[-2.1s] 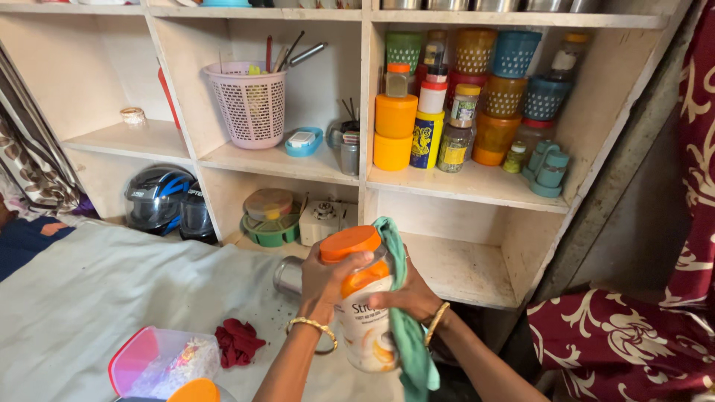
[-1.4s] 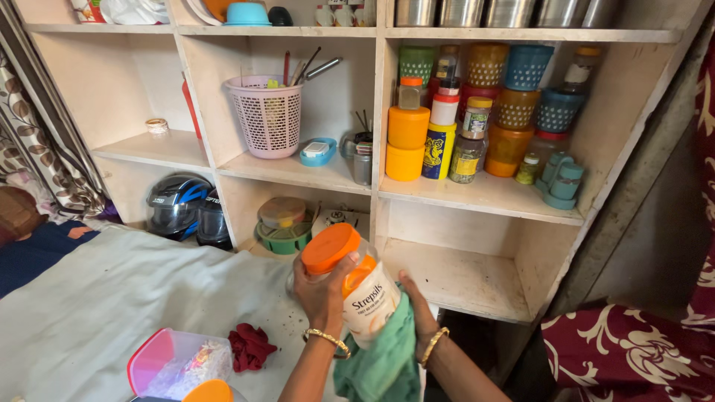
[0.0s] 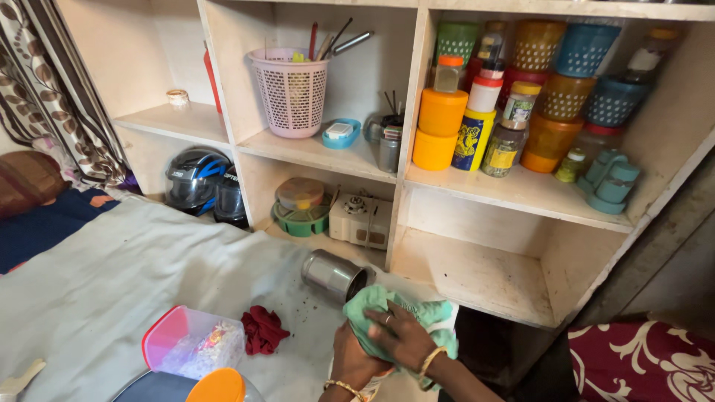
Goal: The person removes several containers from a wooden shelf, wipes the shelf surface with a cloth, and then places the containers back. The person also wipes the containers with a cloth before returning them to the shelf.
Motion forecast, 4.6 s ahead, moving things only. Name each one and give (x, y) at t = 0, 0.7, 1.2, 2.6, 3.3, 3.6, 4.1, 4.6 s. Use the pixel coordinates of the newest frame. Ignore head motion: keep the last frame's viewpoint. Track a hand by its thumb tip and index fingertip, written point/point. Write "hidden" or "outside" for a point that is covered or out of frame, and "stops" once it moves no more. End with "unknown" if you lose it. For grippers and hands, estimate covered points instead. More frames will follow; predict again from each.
Strepsils jar with orange lid: (369, 363) (372, 352) (370, 365) (372, 358) (362, 362) (329, 334) (363, 283) (488, 222)
green cloth: (404, 322) (406, 356) (405, 357) (409, 393) (404, 391) (374, 351) hidden hidden
left hand: (398, 360)/(380, 318) (390, 363)/(372, 314) (389, 368)/(379, 316) (390, 369)/(372, 323) (383, 360)/(351, 329) (348, 316)/(307, 289) (385, 260)/(348, 224) (508, 214)/(483, 178)
right hand: (372, 327)/(368, 309) (377, 310)/(392, 308) (370, 344)/(385, 311) (400, 344)/(413, 344) (394, 351)/(411, 349) (379, 304)/(384, 306) (379, 290)/(393, 227) (499, 216)/(502, 192)

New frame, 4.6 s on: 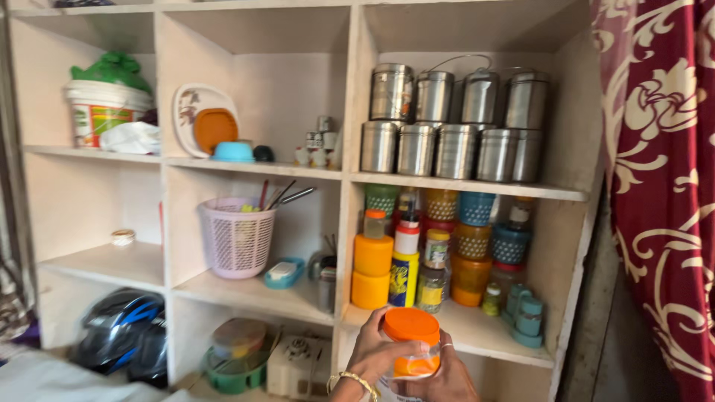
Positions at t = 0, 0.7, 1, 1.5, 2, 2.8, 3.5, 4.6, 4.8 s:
Strepsils jar with orange lid: (409, 357) (482, 301) (480, 290) (462, 278) (462, 273) (424, 331) (392, 389) (364, 377) (365, 373)
left hand: (421, 348)/(399, 312) (451, 304)/(427, 287) (454, 289)/(429, 266) (448, 273)/(427, 248) (447, 272)/(426, 251) (439, 356)/(402, 315) outside/(353, 377) outside/(358, 378) outside/(357, 377)
right hand: (416, 351)/(423, 324) (473, 296)/(507, 271) (470, 285)/(505, 266) (453, 273)/(482, 264) (454, 268)/(485, 258) (426, 337)/(433, 290) (385, 399)/(406, 358) (355, 386)/(379, 365) (356, 383)/(378, 360)

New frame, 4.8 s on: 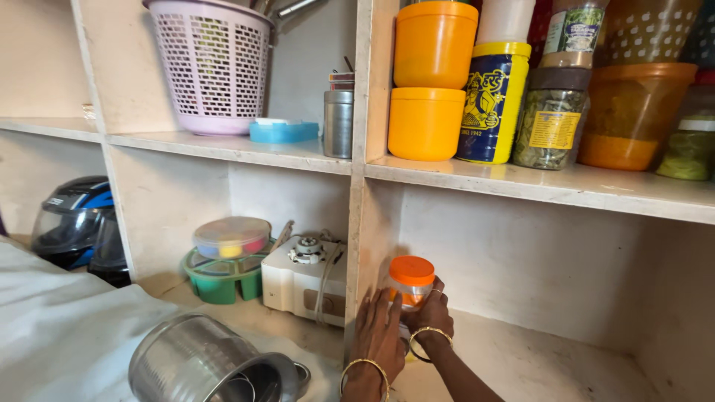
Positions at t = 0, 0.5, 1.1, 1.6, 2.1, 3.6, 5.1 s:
Strepsils jar with orange lid: (410, 296) (411, 275) (413, 269) (414, 273) (407, 289) stops
green cloth: hidden hidden hidden hidden outside outside (260, 299)
left hand: (394, 341)/(394, 295) (394, 337)/(399, 290) (390, 319)/(396, 285) (395, 332)/(406, 290) (165, 335)/(113, 257) outside outside
right hand: (393, 307)/(434, 278) (398, 286)/(435, 253) (401, 279)/(434, 252) (391, 290)/(396, 255) (216, 313)/(215, 290) outside (73, 272)/(117, 219)

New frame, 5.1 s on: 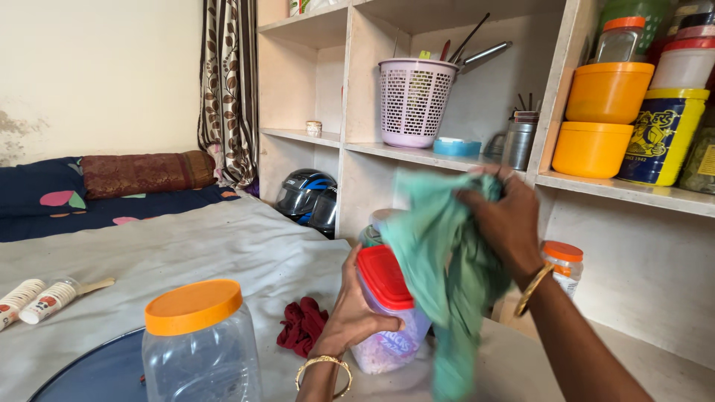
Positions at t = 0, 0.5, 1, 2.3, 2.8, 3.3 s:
green cloth: (449, 257) (385, 292) (401, 303) (430, 352) (426, 340) (440, 358)
translucent container with red-pink lid: (387, 313) (381, 335) (380, 332) (388, 312) (389, 342) (398, 319)
left hand: (401, 325)/(358, 246) (409, 336)/(398, 290) (392, 324)/(380, 269) (405, 327)/(379, 254) (406, 337)/(385, 262) (419, 335)/(391, 259)
right hand: (457, 196)/(468, 179) (365, 280)/(371, 248) (411, 299)/(420, 277) (407, 305)/(412, 290) (386, 270)/(391, 256) (438, 288)/(440, 275)

